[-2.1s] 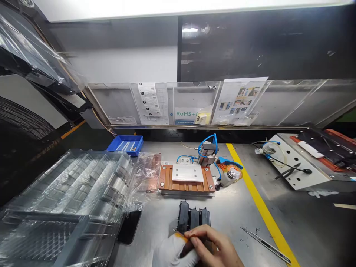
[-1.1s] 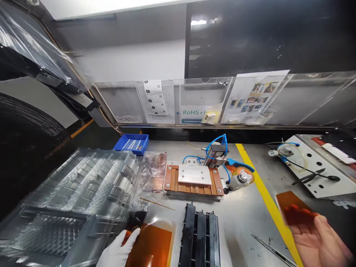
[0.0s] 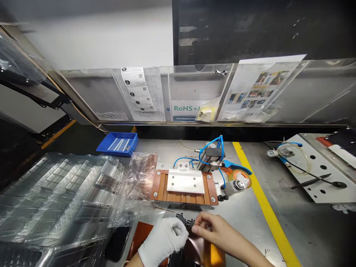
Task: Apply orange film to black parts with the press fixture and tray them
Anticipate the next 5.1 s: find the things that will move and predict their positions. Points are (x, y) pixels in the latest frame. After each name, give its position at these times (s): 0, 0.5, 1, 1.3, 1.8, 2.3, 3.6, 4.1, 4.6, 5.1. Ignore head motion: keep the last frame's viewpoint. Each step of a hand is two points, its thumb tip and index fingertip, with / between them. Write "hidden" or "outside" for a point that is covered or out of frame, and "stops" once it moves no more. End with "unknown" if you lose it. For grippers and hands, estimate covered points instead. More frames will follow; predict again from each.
orange film sheet: (201, 248) (192, 201) (186, 184) (186, 183) (186, 183) (186, 183) (186, 188) hidden hidden hidden
long black plastic part: (179, 241) (179, 241) (179, 241) (179, 241) (179, 241) (179, 241) (180, 205) (184, 187) (184, 181) (185, 181)
left hand: (185, 233)/(183, 237) (171, 195)/(169, 200) (168, 181)/(167, 181) (167, 180)/(167, 179) (168, 177)/(166, 179) (168, 177)/(166, 180) (181, 221)/(177, 210) (183, 208)/(180, 200) (187, 201)/(187, 192) (188, 194)/(182, 178)
right hand: (192, 226)/(196, 230) (212, 193)/(214, 205) (200, 178)/(206, 186) (201, 177)/(205, 184) (203, 177)/(210, 183) (225, 196)/(222, 192) unknown

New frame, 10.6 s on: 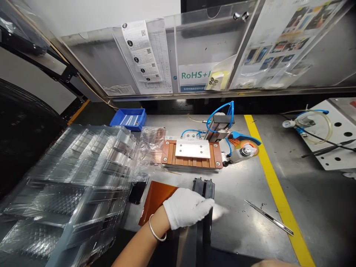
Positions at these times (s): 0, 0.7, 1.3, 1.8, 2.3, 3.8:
orange film sheet: hidden hidden (247, 218) (227, 214) (216, 202) (192, 150)
long black plastic part: (190, 236) (158, 223) (140, 225) (151, 208) (145, 194) hidden
left hand: (214, 202)/(204, 221) (99, 186)/(146, 191) (165, 184)/(151, 189) (170, 175)/(163, 177) (203, 200)/(205, 201) (176, 148)/(173, 152)

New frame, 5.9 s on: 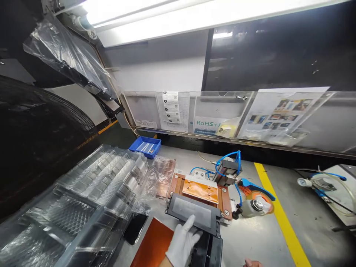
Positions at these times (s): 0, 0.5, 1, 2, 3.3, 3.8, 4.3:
long black plastic part: (192, 214) (202, 198) (202, 187) (204, 187) (202, 219) (204, 239) (205, 237)
left hand: (182, 218)/(187, 215) (198, 211)/(198, 204) (200, 202)/(199, 197) (204, 196)/(209, 183) (183, 204)/(178, 202) (172, 217)/(171, 206) unknown

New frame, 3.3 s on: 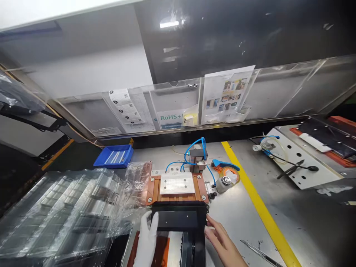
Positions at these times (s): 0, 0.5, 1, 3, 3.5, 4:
long black plastic part: (179, 220) (179, 244) (180, 240) (173, 251) (176, 252) (178, 246)
left hand: (158, 212)/(155, 210) (144, 234)/(143, 221) unknown
right hand: (208, 226)/(203, 217) (207, 251)/(200, 230) (205, 250)/(199, 232) (194, 253)/(188, 243) (199, 256)/(192, 242) (202, 249)/(196, 237)

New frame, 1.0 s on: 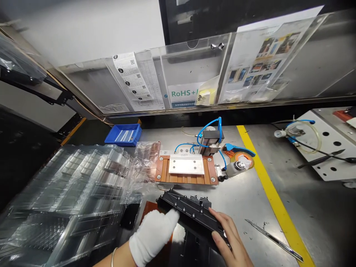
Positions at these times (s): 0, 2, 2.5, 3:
long black plastic part: (190, 215) (182, 222) (185, 223) (187, 220)
right hand: (216, 227)/(209, 210) (203, 227)/(197, 217) (209, 231)/(201, 217) (213, 226)/(205, 214)

